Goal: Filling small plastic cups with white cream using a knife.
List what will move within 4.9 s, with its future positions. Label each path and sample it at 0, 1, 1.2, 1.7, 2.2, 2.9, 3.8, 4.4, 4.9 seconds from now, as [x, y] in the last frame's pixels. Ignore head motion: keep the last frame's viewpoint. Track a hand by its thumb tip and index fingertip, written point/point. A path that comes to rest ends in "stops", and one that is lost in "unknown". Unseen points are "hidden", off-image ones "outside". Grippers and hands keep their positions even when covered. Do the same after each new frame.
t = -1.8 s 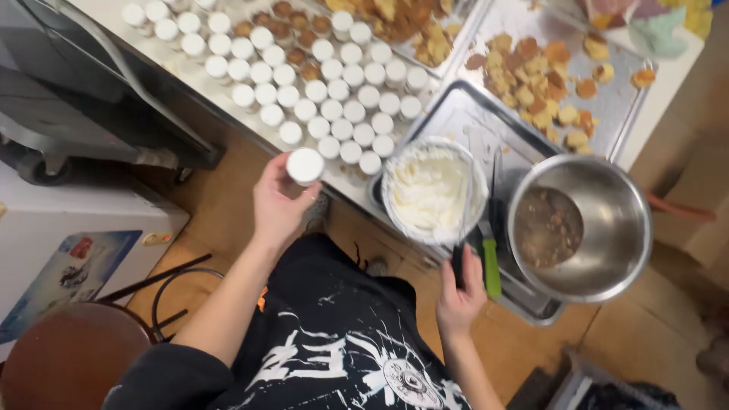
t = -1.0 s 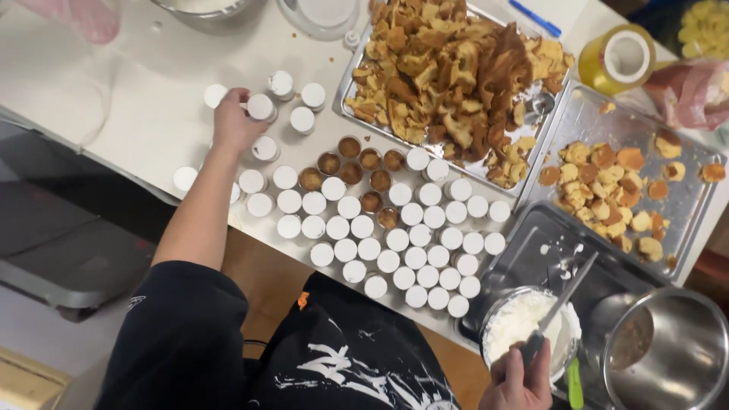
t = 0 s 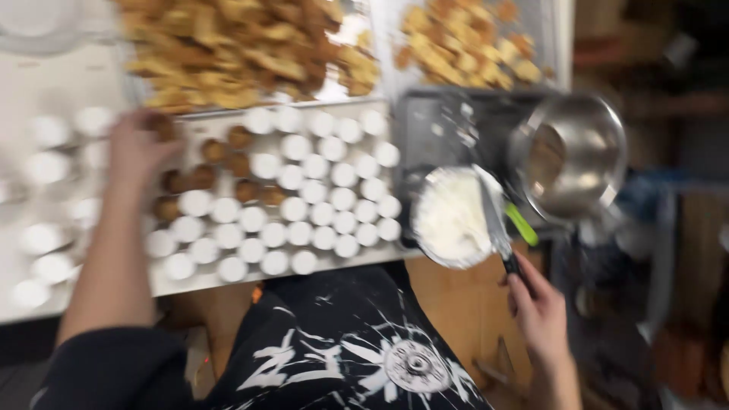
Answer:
black-handled knife: [498, 228] [479, 230] [486, 218] [469, 241] [494, 221] [517, 253] [559, 289] [555, 289] [558, 276]
small plastic dessert cup: [162, 128] [427, 302] [434, 298] [429, 286] [484, 274] [548, 287] [555, 318] [551, 332] [544, 312]
left hand: [179, 146]/[162, 124] [398, 287]/[374, 270] [402, 282]/[376, 264] [400, 269]/[377, 248] [458, 260]/[434, 230] [488, 251]/[465, 221] [494, 296]/[490, 255] [492, 317]/[497, 271] [491, 292]/[480, 255]
right hand: [518, 281]/[524, 256] [497, 228]/[482, 227] [512, 220]/[490, 213] [494, 244]/[474, 239] [520, 257]/[511, 230] [552, 290]/[550, 275] [622, 324]/[600, 299] [637, 323]/[608, 306] [638, 319]/[610, 294]

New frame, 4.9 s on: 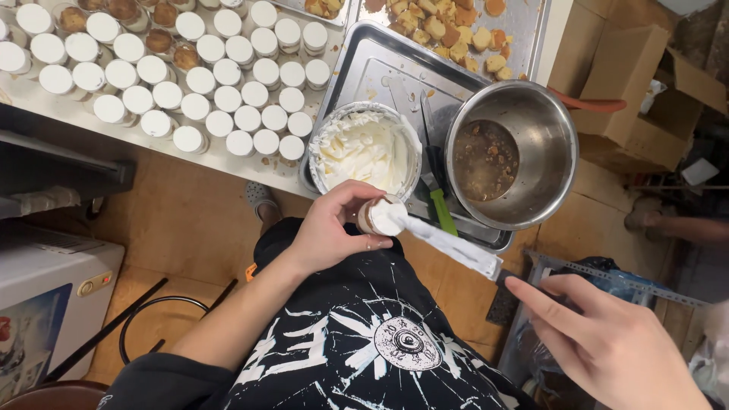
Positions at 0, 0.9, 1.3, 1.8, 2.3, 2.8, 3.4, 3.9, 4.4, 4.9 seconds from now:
black-handled knife: [465, 252] [384, 212] [404, 213] [435, 242] [435, 236] [442, 248] [451, 263] [451, 258] [451, 260] [457, 260]
small plastic dessert cup: [383, 216] [299, 184] [321, 182] [386, 197] [377, 197] [375, 200] [377, 216] stops
left hand: [385, 245]/[383, 197] [314, 204]/[293, 171] [330, 201]/[307, 162] [376, 223]/[385, 179] [369, 221]/[376, 180] [357, 219]/[372, 180] [358, 231]/[381, 196] [354, 212]/[383, 197] stops
right hand: [538, 324]/[513, 281] [405, 225]/[396, 211] [437, 241]/[421, 225] [465, 287]/[465, 258] [474, 295]/[470, 271] [485, 310]/[478, 285] [506, 327]/[495, 297] [510, 326]/[491, 288] [513, 329]/[497, 295] [515, 328]/[501, 296]

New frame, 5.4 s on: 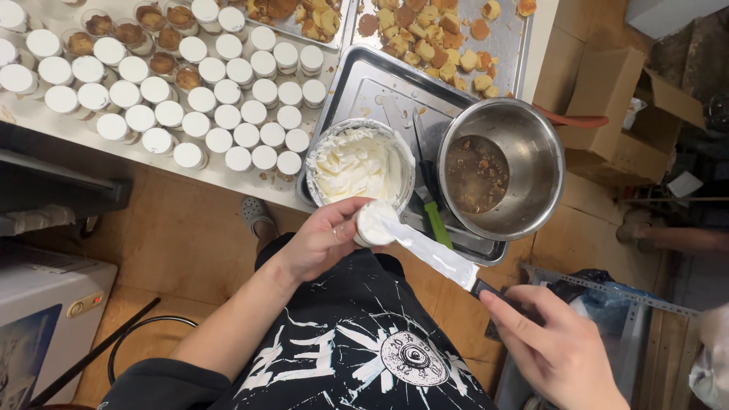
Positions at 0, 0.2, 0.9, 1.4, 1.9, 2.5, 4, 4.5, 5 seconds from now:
black-handled knife: [447, 262] [462, 269] [429, 239] [368, 217] [398, 218] [425, 248] [424, 243] [411, 231] [416, 234]
small plastic dessert cup: [376, 223] [360, 209] [316, 190] [296, 206] [324, 192] [365, 209] [364, 212] [373, 210] [352, 200]
left hand: [351, 222]/[380, 206] [333, 214]/[368, 197] [293, 199]/[316, 171] [276, 217]/[295, 194] [303, 196]/[318, 177] [338, 194]/[364, 191] [341, 198]/[372, 191] [352, 200]/[377, 189] [328, 193]/[349, 186]
right hand: [500, 325]/[485, 294] [512, 337]/[499, 306] [474, 277]/[459, 260] [386, 232]/[380, 216] [429, 260]/[420, 237] [462, 298]/[458, 276] [466, 301]/[463, 270] [438, 288]/[439, 259] [441, 287]/[432, 260]

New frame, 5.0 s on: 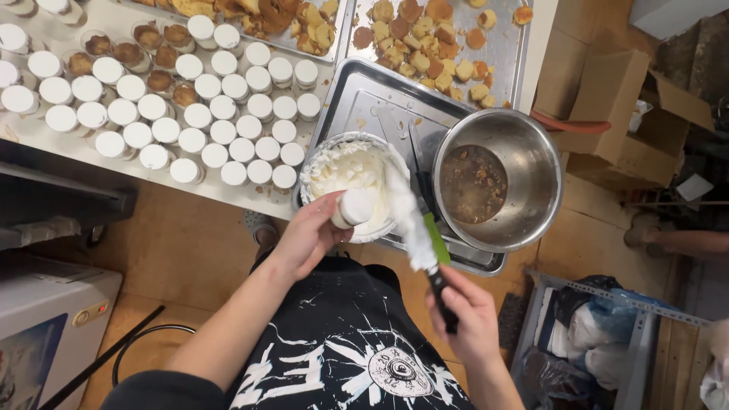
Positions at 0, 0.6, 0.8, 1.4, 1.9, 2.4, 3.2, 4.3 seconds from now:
black-handled knife: [419, 241] [431, 278] [436, 246] [392, 226] [385, 235] [410, 233] [437, 197] [367, 154]
small plastic dessert cup: [354, 207] [335, 206] [359, 219] [353, 206] [357, 205] [335, 205] [283, 176] [119, 2]
left hand: [330, 200]/[352, 193] [313, 199]/[333, 190] [339, 194]/[363, 206] [329, 184]/[350, 193] [338, 185]/[353, 196] [316, 185]/[337, 197] [296, 194]/[287, 164] [148, 47]/[140, 3]
right hand: [444, 295]/[435, 267] [448, 324]/[447, 304] [455, 304]/[453, 277] [415, 286]/[415, 257] [407, 287]/[408, 262] [420, 266]/[422, 245] [431, 249]/[439, 230] [334, 211]/[358, 193]

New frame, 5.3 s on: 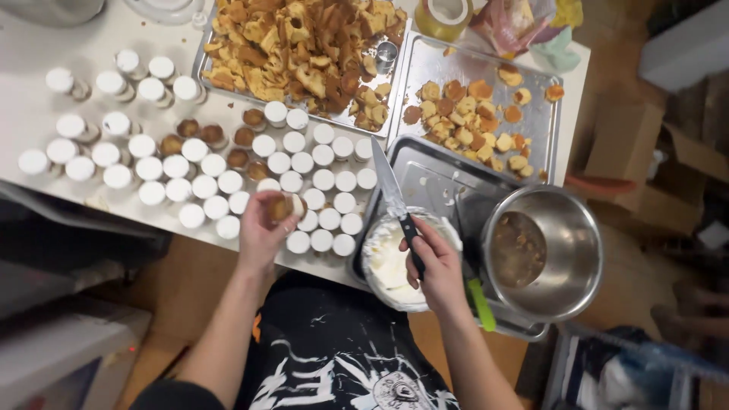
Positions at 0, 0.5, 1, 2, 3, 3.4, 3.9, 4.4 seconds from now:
black-handled knife: [395, 203] [505, 238] outside [456, 301] [423, 305] [462, 301] [475, 311] [484, 329]
small plastic dessert cup: [280, 208] [345, 266] [356, 247] [360, 267] [358, 254] [412, 265] [430, 262] [425, 271]
left hand: [297, 219]/[280, 196] [367, 278]/[348, 254] [377, 263]/[363, 234] [377, 282]/[365, 253] [375, 271]/[363, 241] [425, 282]/[420, 246] [449, 285]/[447, 244] [439, 299]/[442, 258]
right hand: [416, 243]/[410, 220] outside [687, 366]/[645, 405] [484, 313]/[477, 303] [447, 327]/[433, 312] [473, 350]/[480, 325] [504, 374]/[503, 353] [535, 399]/[515, 362]

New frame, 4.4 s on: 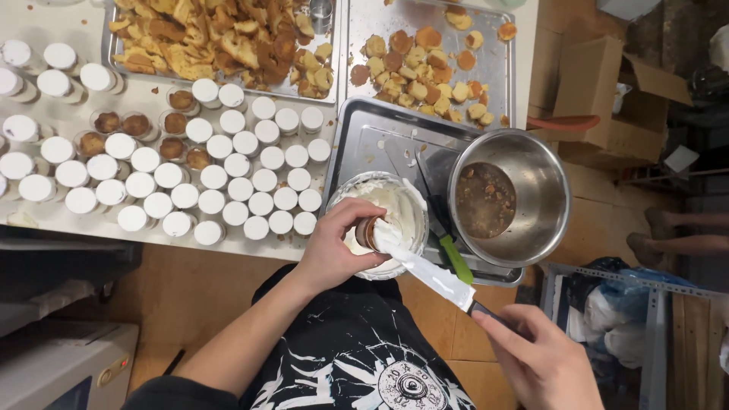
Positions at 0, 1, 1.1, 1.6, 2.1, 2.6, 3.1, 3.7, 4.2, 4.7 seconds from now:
black-handled knife: [442, 282] [436, 273] [439, 271] [406, 245] [369, 269] [374, 250] [372, 266] [404, 270] [416, 283] [422, 283]
small plastic dessert cup: [374, 232] [367, 233] [363, 230] [318, 214] [304, 217] [316, 218] [307, 218] [358, 237] [360, 241] [360, 247]
left hand: [387, 258]/[385, 215] [383, 253]/[373, 214] [381, 249]/[369, 212] [333, 226]/[314, 197] [321, 228]/[299, 200] [331, 231]/[313, 202] [324, 231]/[305, 200] [364, 263]/[354, 206] [364, 267]/[356, 211] [358, 274]/[356, 217]
right hand: [498, 344]/[474, 311] [486, 329]/[464, 292] [485, 328]/[464, 293] [431, 275]/[426, 250] [394, 295]/[384, 275] [391, 277]/[389, 255] [396, 294]/[386, 272] [436, 321]/[430, 299] [461, 338]/[450, 308] [469, 336]/[455, 311]

